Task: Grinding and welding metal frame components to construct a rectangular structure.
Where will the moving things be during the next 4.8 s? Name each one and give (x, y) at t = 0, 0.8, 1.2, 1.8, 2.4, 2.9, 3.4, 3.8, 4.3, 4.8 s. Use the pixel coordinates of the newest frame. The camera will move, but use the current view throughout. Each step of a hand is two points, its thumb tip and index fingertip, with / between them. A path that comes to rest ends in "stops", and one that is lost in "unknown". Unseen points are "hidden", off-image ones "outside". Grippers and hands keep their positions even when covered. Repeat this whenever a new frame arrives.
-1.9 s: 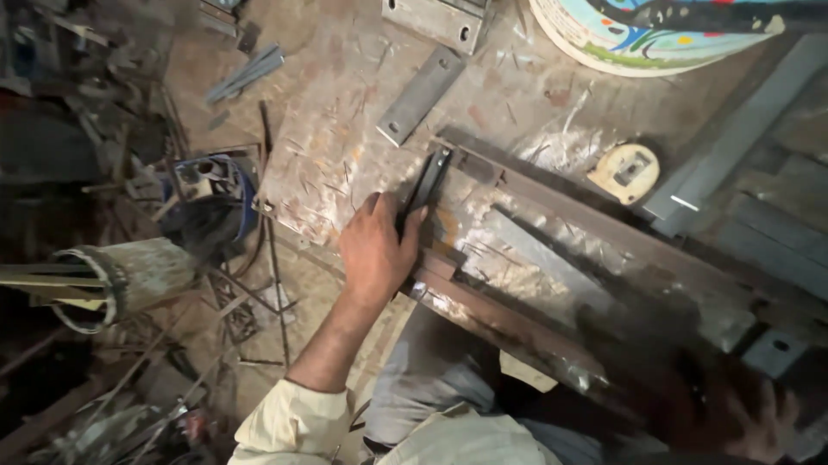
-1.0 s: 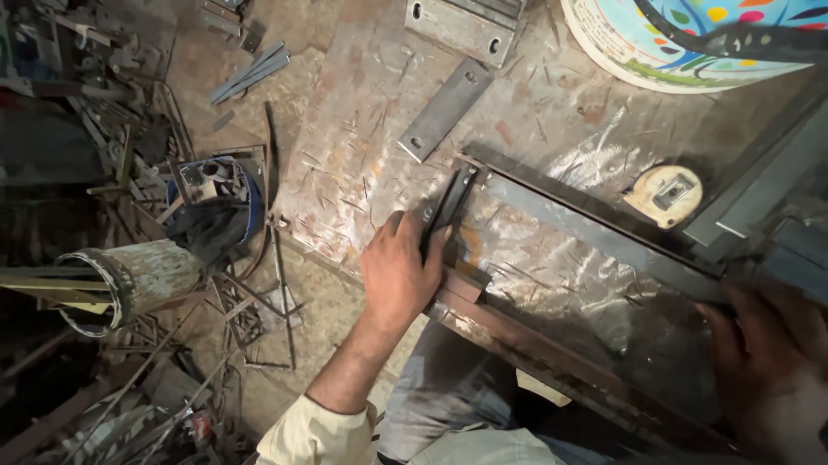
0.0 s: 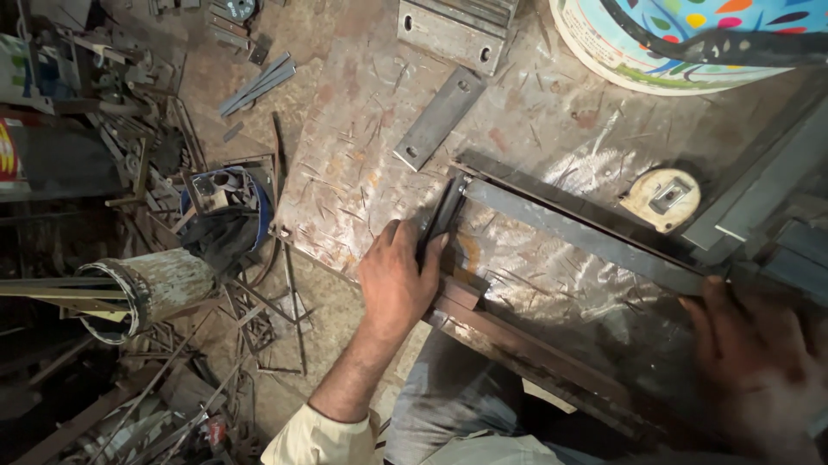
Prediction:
long grey flat steel bar: (590, 238) (586, 237) (590, 236) (590, 233) (587, 228) (593, 229) (594, 221) (597, 221) (599, 212) (606, 221)
short round steel rod: (445, 213) (442, 212) (442, 210) (442, 205) (442, 203) (445, 198) (446, 193) (449, 191) (445, 181) (432, 183)
left hand: (440, 240)/(417, 229) (438, 236)/(414, 235) (438, 234)/(415, 226) (439, 229)/(414, 222) (447, 216)/(418, 207) (449, 208)/(421, 207) (452, 203)/(427, 194) (450, 203)/(425, 201) (451, 191)/(423, 187) (435, 186)/(407, 184)
right hand: (691, 309)/(715, 289) (683, 307)/(693, 287) (696, 307)/(712, 297) (680, 300)/(707, 287) (679, 292)/(706, 278) (684, 290)/(714, 275) (680, 284)/(703, 268) (681, 284)/(704, 268) (668, 279)/(697, 255) (703, 305)/(752, 288)

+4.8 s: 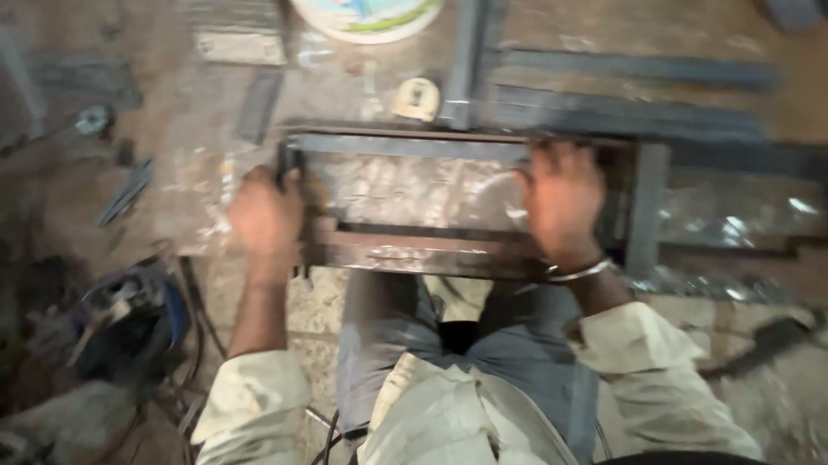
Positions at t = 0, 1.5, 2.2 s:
left hand: (294, 172)/(270, 179) (296, 171)/(278, 181) (458, 169)/(460, 142)
right hand: (512, 178)/(530, 151) (504, 161)/(517, 151) (503, 159)/(512, 143)

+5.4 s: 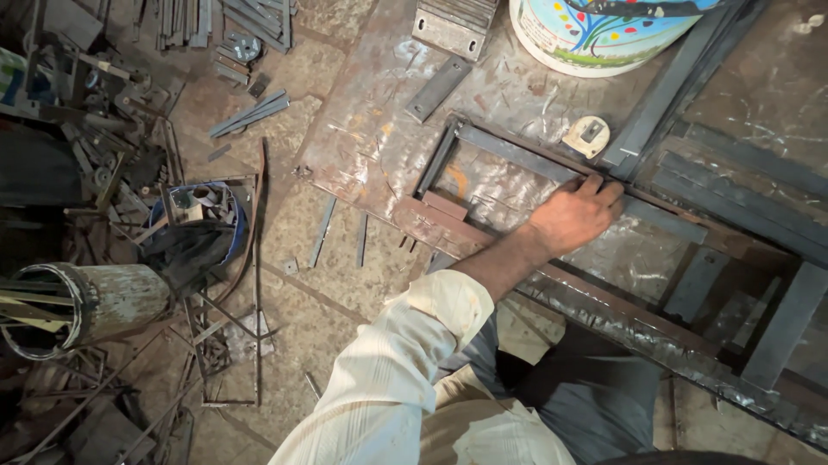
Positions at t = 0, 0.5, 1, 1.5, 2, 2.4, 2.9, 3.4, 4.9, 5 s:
long grey flat steel bar: (567, 176) (568, 171) (569, 173) (570, 174) (567, 170) (558, 168) (550, 162) (559, 167) (559, 138) (561, 143)
welding torch: hidden hidden hidden (576, 167) (524, 167) (519, 168) (527, 165) (547, 163) hidden hidden
left hand: (599, 218)/(612, 202) (603, 218)/(608, 207) (606, 217)/(608, 208) (607, 221)/(615, 206) (632, 236)/(645, 229) (628, 240)/(633, 238) (620, 205)/(630, 208) (630, 219)/(640, 206) (600, 183)/(618, 166) (606, 188)/(620, 171)

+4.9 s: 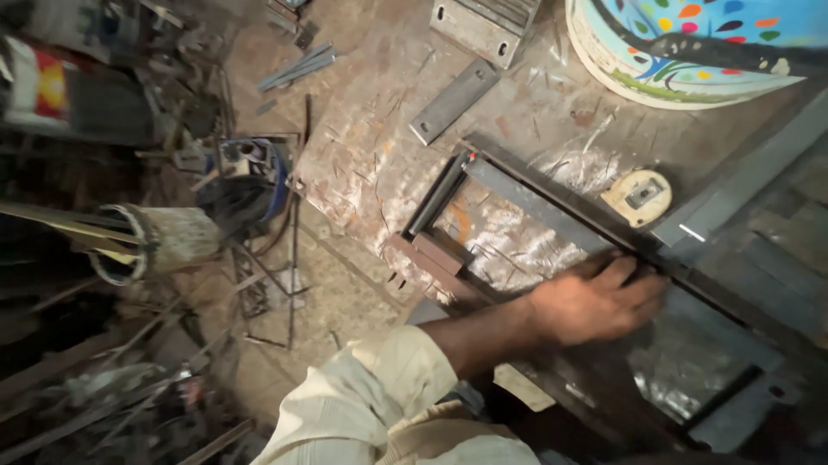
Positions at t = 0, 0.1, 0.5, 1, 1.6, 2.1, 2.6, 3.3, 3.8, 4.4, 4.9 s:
long grey flat steel bar: (595, 243) (598, 246) (620, 259) (598, 234) (594, 251) (594, 239) (598, 247) (592, 239) (596, 243) (589, 235) (584, 235)
welding torch: hidden hidden (699, 323) (582, 278) (585, 273) (584, 271) (596, 282) (574, 283) (585, 279) (577, 276) (567, 278)
left hand: (630, 310)/(656, 296) (636, 314)/(658, 299) (654, 321)/(664, 307) (661, 326)/(686, 320) (670, 338)/(675, 337) (666, 337)/(676, 329) (668, 347)/(682, 346) (656, 338)/(671, 334) (648, 346)/(660, 345) (653, 338)/(666, 330) (649, 328)/(662, 329)

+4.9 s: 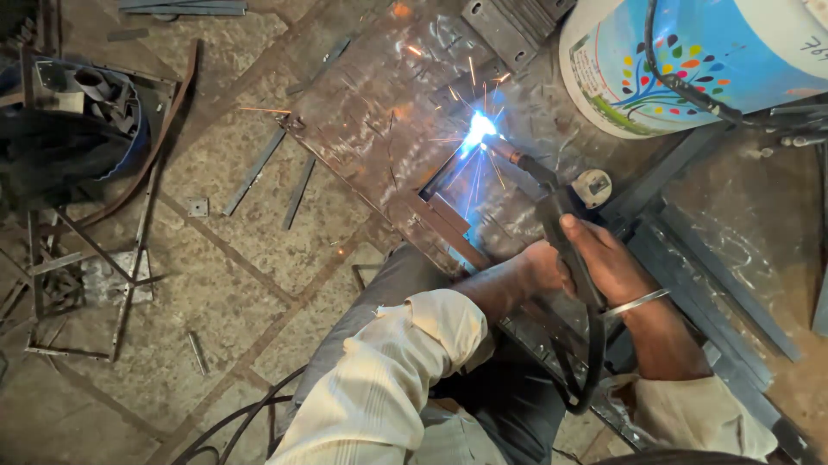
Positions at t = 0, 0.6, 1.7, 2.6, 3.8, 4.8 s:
long grey flat steel bar: (530, 192) (537, 202) (560, 208) (718, 253) (779, 348) (779, 348)
welding torch: (558, 212) (567, 220) (603, 225) outside (622, 452) (626, 447)
L-shaped steel try square: (710, 351) (710, 351) (710, 351) (710, 351) (713, 312) (737, 155)
left hand: (580, 271)/(588, 272) (583, 283)/(593, 278) (586, 264)/(596, 259) (597, 219)/(610, 206) (691, 333)/(679, 295) (714, 173)/(708, 141)
right hand: (573, 219)/(558, 249) (578, 228)/(564, 252) (615, 244)/(593, 244) outside (605, 463)/(596, 450) (610, 459)/(594, 452)

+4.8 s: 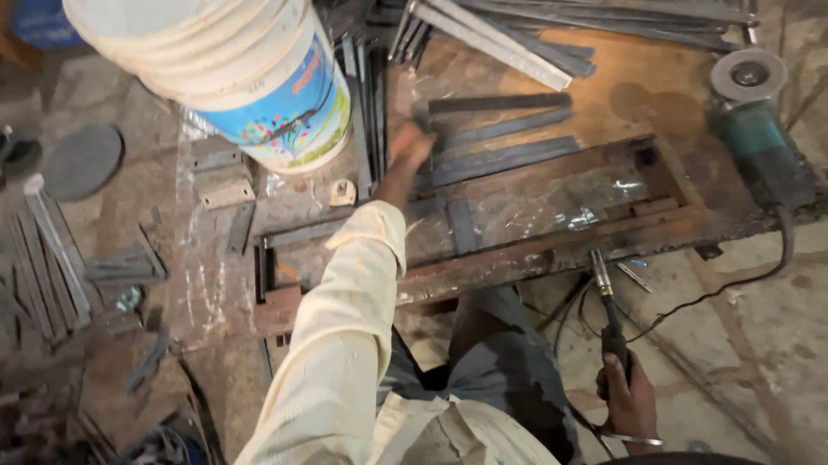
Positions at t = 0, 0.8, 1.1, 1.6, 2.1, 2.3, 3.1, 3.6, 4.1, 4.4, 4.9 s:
long grey flat steel bar: (331, 229) (338, 210) (336, 213) (313, 221) (336, 221) (347, 221) (381, 189) (729, 5) (746, 80) (711, 92) (710, 81)
short round steel rod: (263, 271) (263, 271) (263, 271) (263, 271) (263, 271) (263, 271) (280, 233) (631, 161) (757, 143) (752, 155) (764, 154)
welding torch: (612, 331) (611, 317) (616, 318) (623, 321) (631, 323) (628, 320) (643, 322) (649, 347) (664, 366) (653, 373) (637, 372)
left hand: (437, 134)/(416, 125) (398, 207)/(384, 188) (397, 200)/(399, 189) (387, 207)/(389, 198) (407, 215)/(410, 196) (398, 220)/(406, 200) (404, 199)/(422, 172) outside (555, 91)/(569, 96) (555, 119)/(571, 123) (570, 125)/(581, 131)
right hand: (609, 354)/(606, 360) (610, 339)/(609, 343) unknown

